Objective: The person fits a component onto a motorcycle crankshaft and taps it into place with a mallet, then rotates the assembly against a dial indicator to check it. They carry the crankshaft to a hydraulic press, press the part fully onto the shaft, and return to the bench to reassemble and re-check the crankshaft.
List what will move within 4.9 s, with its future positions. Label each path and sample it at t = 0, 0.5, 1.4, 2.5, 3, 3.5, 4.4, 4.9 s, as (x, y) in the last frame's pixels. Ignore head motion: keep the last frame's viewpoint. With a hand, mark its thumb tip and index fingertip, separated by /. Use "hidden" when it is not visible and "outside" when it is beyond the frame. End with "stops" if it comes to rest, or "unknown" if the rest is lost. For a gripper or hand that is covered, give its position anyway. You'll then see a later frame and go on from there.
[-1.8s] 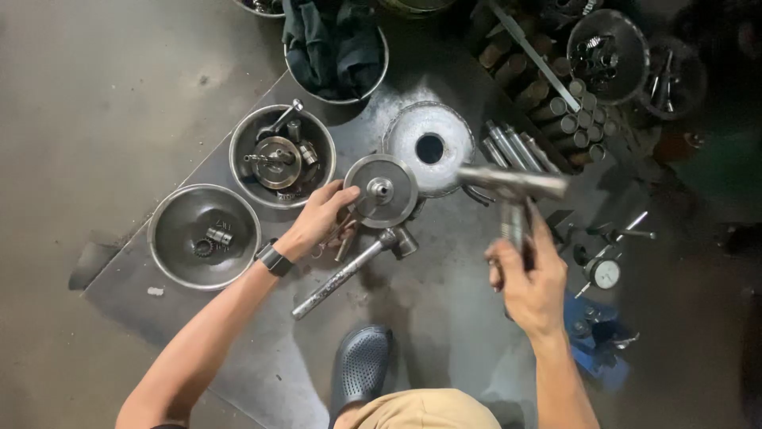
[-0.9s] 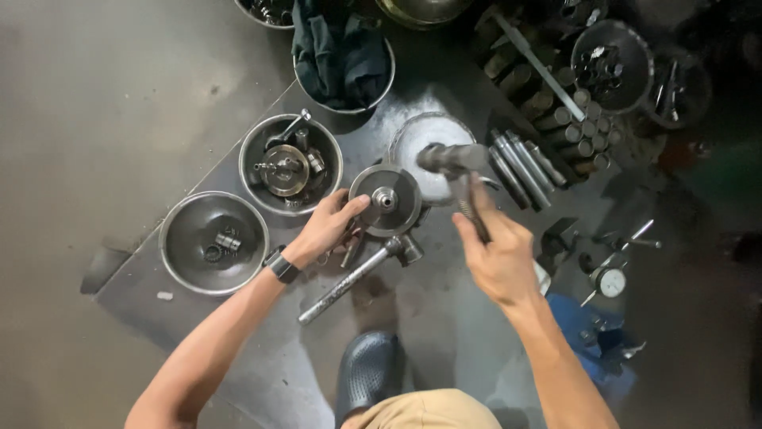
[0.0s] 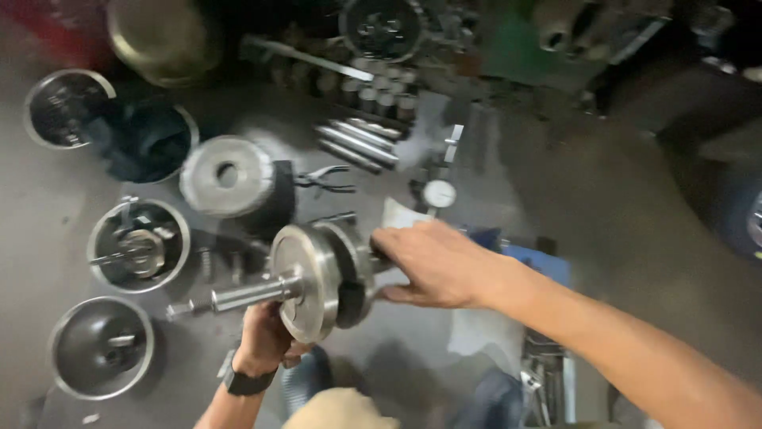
steel crankshaft with connecting rod: (321, 280) (562, 222) (483, 243) (468, 256) (468, 255) (465, 258) (461, 248) (464, 248)
left hand: (272, 284)/(310, 294) (521, 227)/(519, 194) (447, 240)/(447, 241) (451, 256)/(438, 235) (451, 258)/(437, 237) (450, 258)/(436, 237) (439, 259)/(431, 245) (447, 259)/(437, 248)
right hand: (386, 298)/(384, 255) (582, 269)/(582, 263) (518, 260)/(523, 246) (524, 266)/(520, 277) (519, 278)/(520, 266) (521, 278)/(520, 271) (517, 266)/(514, 249) (519, 271)/(522, 257)

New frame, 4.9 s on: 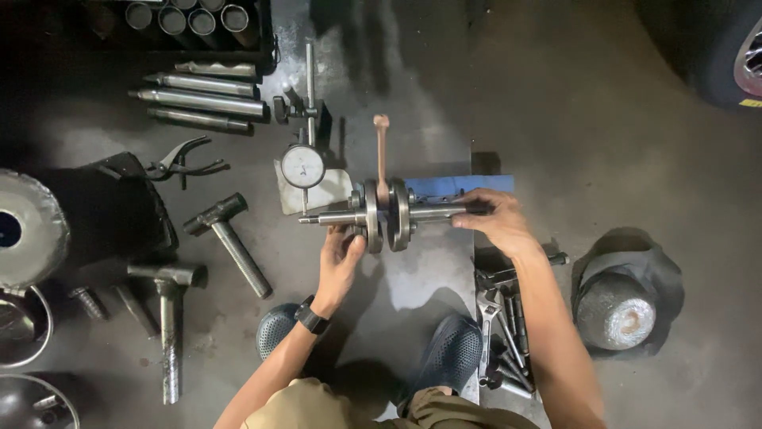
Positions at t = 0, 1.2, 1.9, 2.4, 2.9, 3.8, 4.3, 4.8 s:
steel crankshaft with connecting rod: (386, 216) (406, 210) (449, 296) (420, 219) (400, 217) (405, 224) (400, 222) (406, 230)
dial indicator on magnetic stand: (304, 166) (304, 166) (304, 166) (304, 166) (304, 166) (327, 175) (338, 170) (338, 174)
left hand: (361, 241)/(358, 220) (335, 264)/(333, 243) (396, 221)/(439, 217) (356, 233)/(356, 212) (351, 231)/(354, 225) (310, 152)/(292, 105) (317, 144)/(304, 96) (332, 146)/(309, 95)
right hand: (456, 225)/(458, 206) (418, 214)/(419, 198) (595, 305)/(572, 256) (476, 234)/(476, 208) (446, 224)/(446, 206) (448, 227)/(442, 206) (444, 230)/(443, 208) (455, 219)/(451, 226)

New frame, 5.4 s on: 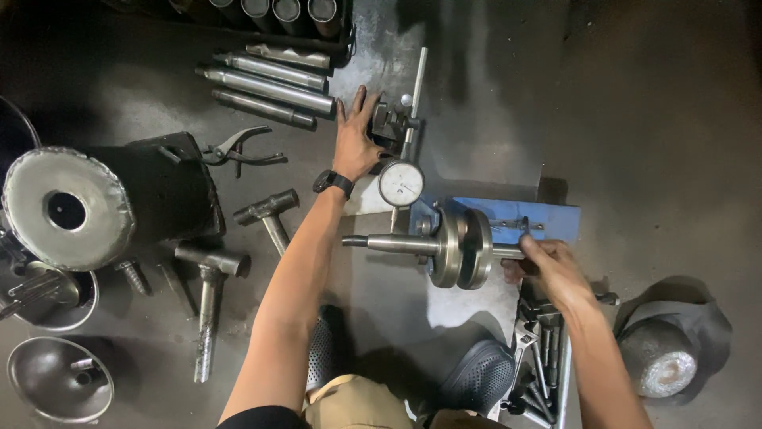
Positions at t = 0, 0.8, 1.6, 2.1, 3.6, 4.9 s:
steel crankshaft with connecting rod: (461, 248) (459, 252) (457, 253) (459, 255) (457, 249) (654, 345)
dial indicator on magnetic stand: (401, 184) (400, 184) (397, 185) (389, 206) stops
left hand: (394, 147)/(381, 90) (393, 148)/(381, 89) (389, 151)/(380, 88) (389, 150)/(362, 93) (423, 273)/(408, 230) outside/(700, 318)
right hand: (523, 246)/(522, 250) (514, 260)/(510, 258) (511, 270)/(512, 252) (516, 260)/(511, 258) (511, 262)/(506, 237) (642, 371)/(631, 320)

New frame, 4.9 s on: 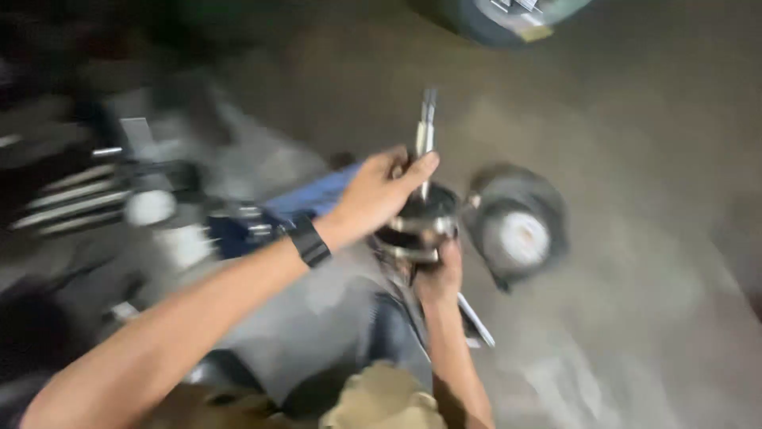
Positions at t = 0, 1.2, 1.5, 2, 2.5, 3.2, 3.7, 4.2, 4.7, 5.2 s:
steel crankshaft with connecting rod: (420, 223) (504, 249) (326, 274) (265, 273) (272, 269) (291, 276) stops
left hand: (433, 162)/(415, 184) (376, 251)/(380, 237) (259, 298)/(267, 288) (222, 305)/(224, 295) (235, 297)/(238, 292) (263, 306)/(250, 284) stops
right hand: (435, 248)/(433, 222) (487, 271)/(512, 230) (375, 290)/(372, 228) (305, 263)/(304, 244) (302, 261)/(299, 243) (334, 256)/(337, 261) (322, 264)/(316, 246) (341, 269)/(339, 257) (339, 255)/(341, 260) (338, 247)/(338, 254)

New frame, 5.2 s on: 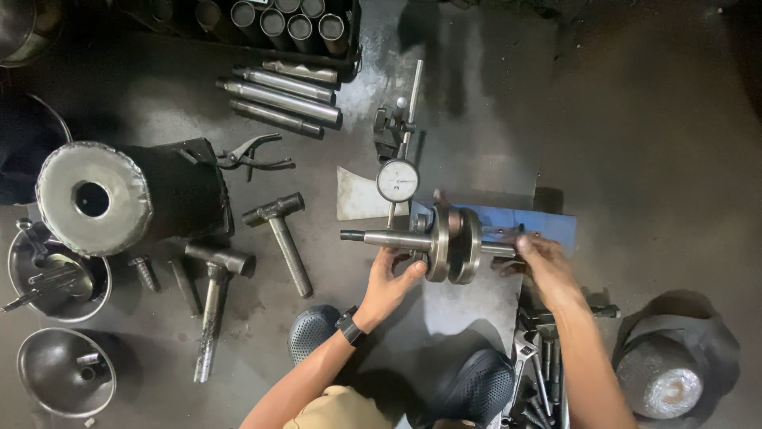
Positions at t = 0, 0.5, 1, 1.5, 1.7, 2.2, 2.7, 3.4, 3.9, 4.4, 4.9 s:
steel crankshaft with connecting rod: (452, 244) (451, 244) (451, 243) (445, 230) (445, 230) (451, 243) (461, 250) (459, 250) (458, 251) stops
left hand: (423, 267)/(410, 234) (420, 267)/(409, 237) (421, 265)/(409, 237) (384, 252)/(384, 235) (354, 205)/(355, 193) (375, 145)/(378, 86) (388, 149)/(388, 94) (392, 153)/(385, 95) (391, 153)/(384, 96) stops
right hand: (516, 245)/(502, 247) (498, 263)/(502, 243) (503, 248)/(500, 248) (579, 224)/(542, 195) (580, 207)/(538, 198) (531, 236)/(533, 242) (520, 252)/(515, 263) (517, 265)/(511, 243) (512, 268)/(510, 256) (538, 248)/(531, 247) (511, 265)/(507, 266)

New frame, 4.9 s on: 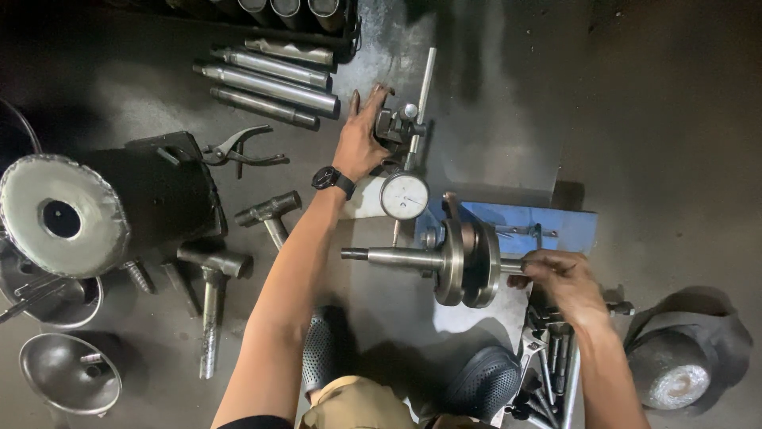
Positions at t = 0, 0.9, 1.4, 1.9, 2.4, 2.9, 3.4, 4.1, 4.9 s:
steel crankshaft with connecting rod: (467, 262) (465, 265) (465, 267) (467, 250) (462, 242) (510, 323) (683, 407) outside outside
dial indicator on magnetic stand: (404, 197) (404, 198) (403, 199) (408, 176) stops
left hand: (388, 150)/(387, 86) (395, 149)/(387, 87) (393, 150)/(388, 87) (381, 187)/(362, 147) (398, 250)/(398, 241) (478, 299)/(509, 291) outside outside (695, 422)/(679, 370)
right hand: (523, 270)/(517, 270) (529, 260)/(512, 259) (520, 271)/(514, 274) (517, 271)/(521, 245) (513, 264)/(517, 241) (567, 307)/(517, 298) (739, 391)/(652, 297) outside outside

